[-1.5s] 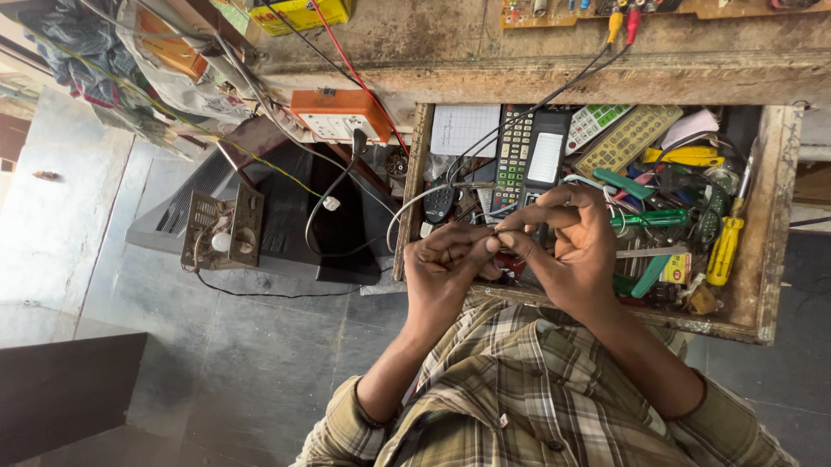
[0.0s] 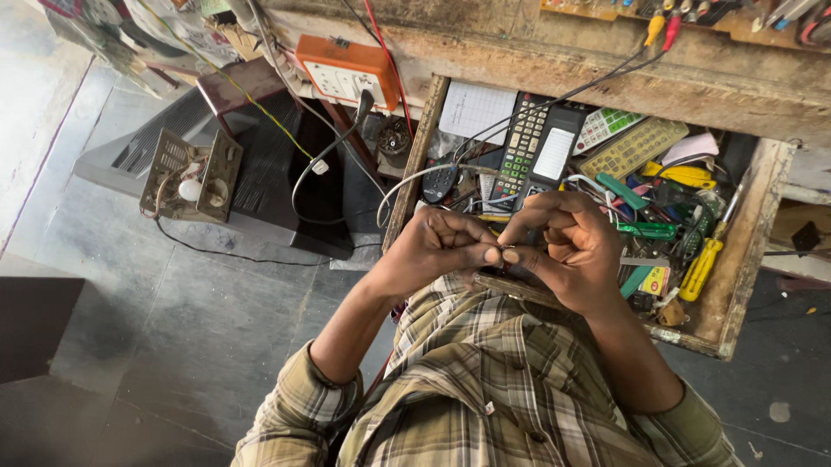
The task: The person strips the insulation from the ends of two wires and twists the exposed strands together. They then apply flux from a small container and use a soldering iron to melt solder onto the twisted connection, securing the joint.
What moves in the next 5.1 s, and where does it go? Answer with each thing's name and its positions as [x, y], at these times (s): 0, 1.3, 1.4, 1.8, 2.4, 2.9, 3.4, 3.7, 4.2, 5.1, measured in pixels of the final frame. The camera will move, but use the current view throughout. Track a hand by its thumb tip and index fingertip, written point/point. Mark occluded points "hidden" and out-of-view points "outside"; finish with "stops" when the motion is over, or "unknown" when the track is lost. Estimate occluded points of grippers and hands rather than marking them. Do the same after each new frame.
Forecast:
left hand: [494, 253]/[498, 252] [493, 252]/[504, 247] [495, 251]/[507, 244] [501, 259]/[510, 255] [495, 242]/[506, 240] [499, 238]/[506, 237] [498, 246]/[507, 242] [502, 250]/[510, 249] [502, 251]/[510, 248] [493, 240]/[502, 236]
right hand: [510, 253]/[533, 200] [524, 253]/[544, 199] [529, 251]/[546, 197] [525, 252]/[539, 200] [520, 243]/[538, 200] [541, 235]/[542, 205] [527, 243]/[522, 231] [524, 247]/[518, 235] [520, 253]/[515, 238] [521, 248]/[521, 230]

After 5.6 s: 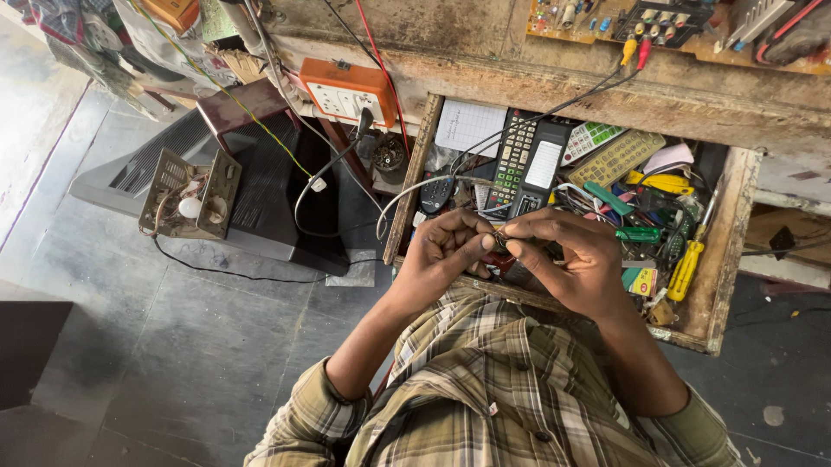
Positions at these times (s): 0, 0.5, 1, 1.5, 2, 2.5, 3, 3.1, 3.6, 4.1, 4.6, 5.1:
left hand: [486, 239]/[492, 236] [489, 243]/[495, 239] [492, 247]/[500, 242] [487, 242]/[493, 239] [483, 240]/[489, 241] [485, 240]/[493, 243] [485, 239]/[495, 240] [486, 239]/[495, 239] [490, 239]/[497, 234] [496, 242]/[495, 220] [494, 232]/[498, 210] [506, 236]/[514, 214]
right hand: [514, 247]/[512, 231] [516, 242]/[512, 231] [523, 242]/[521, 230] [529, 238]/[530, 229] [512, 230]/[517, 227] [507, 233]/[511, 229] [502, 238]/[509, 227] [501, 240]/[508, 229] [509, 241]/[511, 229] [511, 231]/[513, 226] [515, 228]/[513, 221] [525, 227]/[519, 222]

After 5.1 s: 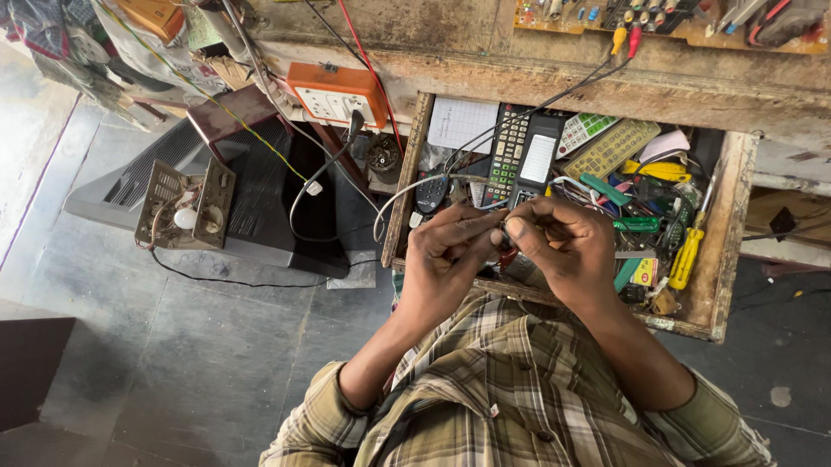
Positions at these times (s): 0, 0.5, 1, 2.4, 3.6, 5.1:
left hand: [498, 236]/[505, 213] [496, 240]/[499, 222] [494, 240]/[500, 228] [493, 244]/[496, 234] [495, 241]/[499, 230] [494, 245]/[499, 237]
right hand: [517, 226]/[510, 220] [514, 230]/[509, 227] [522, 231]/[511, 235] [507, 241]/[512, 232] stops

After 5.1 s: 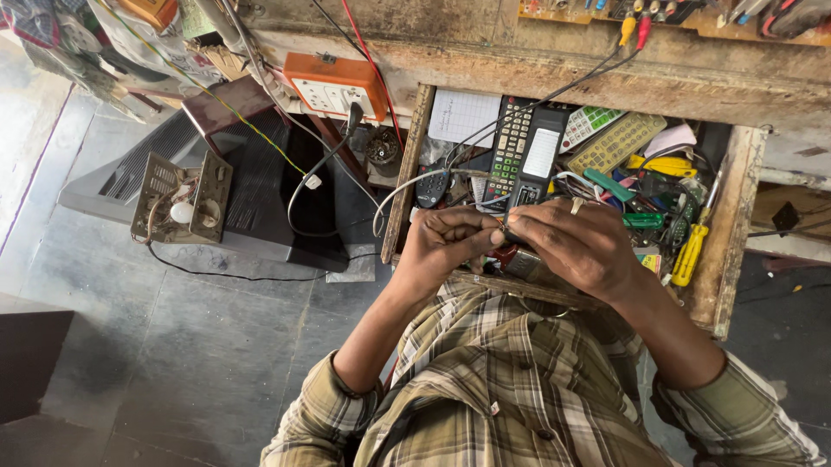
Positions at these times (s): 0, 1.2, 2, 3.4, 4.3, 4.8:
right hand: [516, 232]/[511, 221] [512, 228]/[520, 223] [519, 233]/[520, 206] [516, 235]/[520, 223] [527, 237]/[527, 221] [519, 240]/[522, 227]

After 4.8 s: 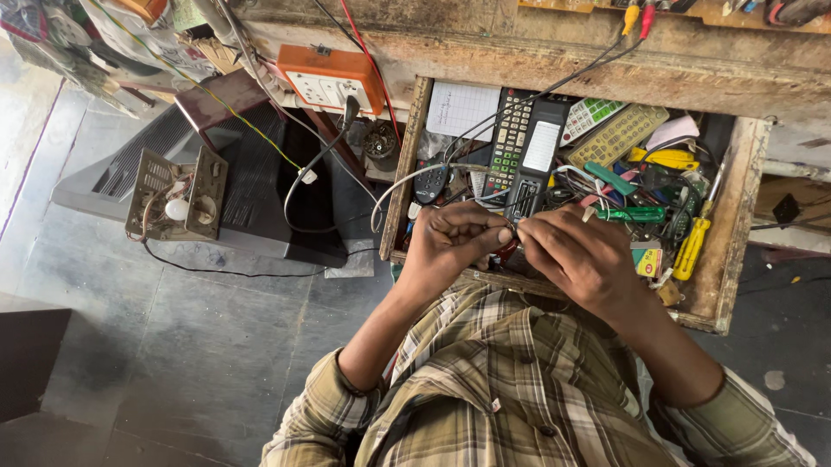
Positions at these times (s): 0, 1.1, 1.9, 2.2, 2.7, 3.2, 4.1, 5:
small dark piece with thin wire ends: [513, 230] [510, 228] [512, 217] [513, 216] [512, 219] [509, 216] [504, 218] [503, 216]
left hand: [505, 235]/[507, 227] [503, 234]/[503, 224] [498, 219]/[501, 204] [504, 220]/[505, 209] [503, 222]/[506, 208] [500, 222]/[501, 207] [502, 226]/[504, 220] [497, 222]/[501, 211]
right hand: [522, 235]/[526, 222] [538, 227]/[539, 216] [520, 228]/[531, 211] [520, 226]/[529, 213] [522, 231]/[527, 219] [515, 232]/[520, 220] [523, 228]/[506, 210] [510, 221]/[515, 208]

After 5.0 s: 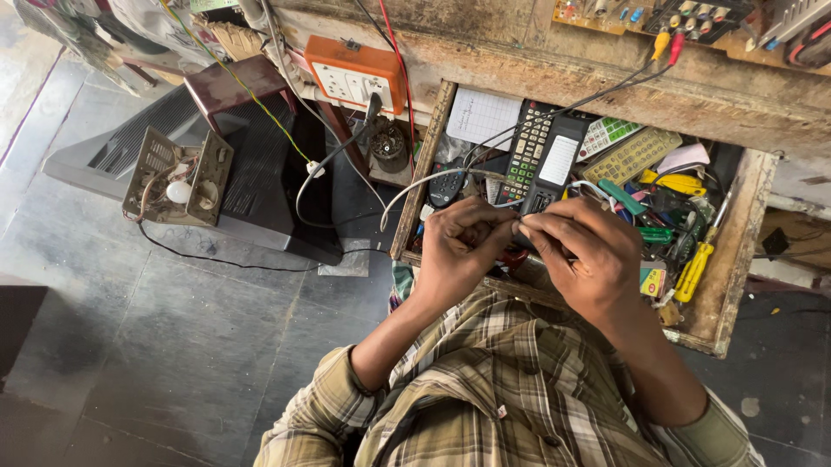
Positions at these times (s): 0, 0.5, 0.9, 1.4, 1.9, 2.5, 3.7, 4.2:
small dark piece with thin wire ends: [517, 222] [519, 220] [522, 226] [501, 280] [494, 293] [498, 292] [489, 298] [490, 297]
left hand: [510, 228]/[515, 217] [511, 225]/[514, 221] [516, 229]/[521, 222] [498, 286]/[511, 282] [493, 297]/[506, 288] [488, 299]/[494, 297] [480, 298]/[480, 298] [482, 297]/[486, 300]
right hand: [524, 227]/[532, 214] [526, 231]/[531, 222] [531, 238]/[531, 228] [552, 258]/[504, 277] [522, 281]/[485, 292] [512, 297]/[490, 283] [499, 304]/[486, 287] [499, 302]/[489, 286]

